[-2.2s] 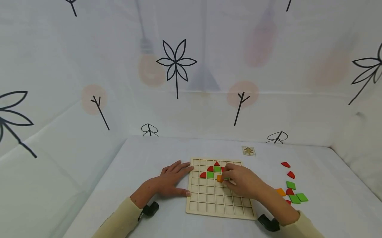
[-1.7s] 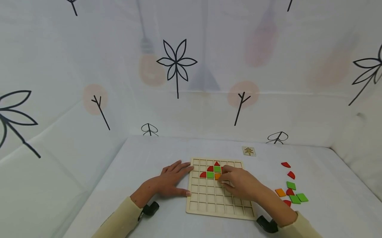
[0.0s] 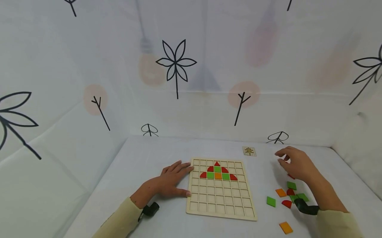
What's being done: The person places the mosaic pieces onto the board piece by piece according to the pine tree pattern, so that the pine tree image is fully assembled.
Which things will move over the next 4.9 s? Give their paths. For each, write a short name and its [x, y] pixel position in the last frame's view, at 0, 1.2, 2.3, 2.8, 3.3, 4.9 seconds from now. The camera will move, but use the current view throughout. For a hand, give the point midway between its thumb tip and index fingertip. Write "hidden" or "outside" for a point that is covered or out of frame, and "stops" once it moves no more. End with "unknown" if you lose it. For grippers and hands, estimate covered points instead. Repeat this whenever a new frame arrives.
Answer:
red quarter-circle tile: hidden [286, 168] [256, 167] [237, 177] [226, 183] [226, 184]
right hand: [283, 160] [293, 170] [261, 172] [240, 177] [231, 182] [297, 177]

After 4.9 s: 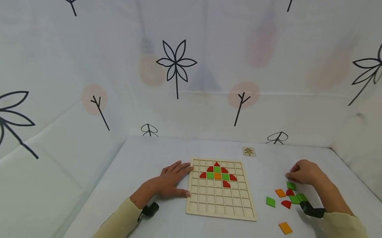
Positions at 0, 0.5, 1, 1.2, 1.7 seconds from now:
red quarter-circle tile: hidden [285, 171] [264, 169] [252, 170] [222, 172]
right hand: [297, 177] [291, 174] [267, 168] [254, 169] [229, 173]

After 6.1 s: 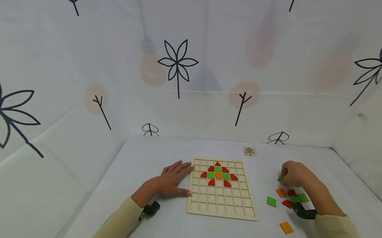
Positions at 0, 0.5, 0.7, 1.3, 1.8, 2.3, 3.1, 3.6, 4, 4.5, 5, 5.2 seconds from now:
green square tile: hidden [254, 173] [243, 172] [221, 178] [219, 182] stops
red quarter-circle tile: [287, 204] [287, 204] [287, 204] [287, 204] [287, 204] [287, 204] [287, 204] [287, 204] [287, 204] [286, 204] [283, 201] [275, 195]

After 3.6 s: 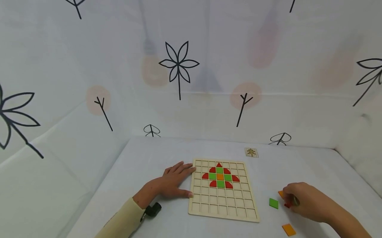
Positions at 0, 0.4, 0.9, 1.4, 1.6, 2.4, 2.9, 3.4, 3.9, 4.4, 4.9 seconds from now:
red quarter-circle tile: [288, 206] [289, 206] [288, 205] [285, 202] [277, 196] [244, 192] [239, 192] stops
right hand: [293, 207] [297, 207] [293, 206] [291, 204] [281, 200] [249, 193] [243, 191] [249, 191] [240, 195] [253, 190] [294, 191]

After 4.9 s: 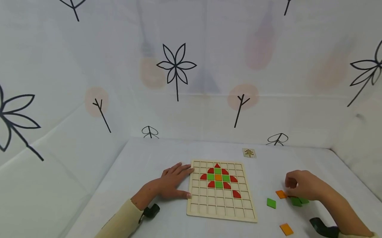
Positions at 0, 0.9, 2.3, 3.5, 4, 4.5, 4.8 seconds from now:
red quarter-circle tile: hidden hidden [218, 189] [204, 191] stops

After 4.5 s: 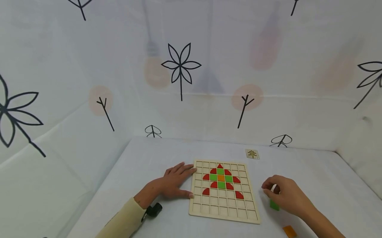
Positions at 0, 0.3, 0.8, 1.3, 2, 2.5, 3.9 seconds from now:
green square tile: [275, 206] [275, 206] [272, 205] [270, 205] [238, 195] [219, 192] [214, 192]
right hand: [269, 192] [274, 202] [275, 206] [274, 206] [242, 195] [226, 191] [231, 191]

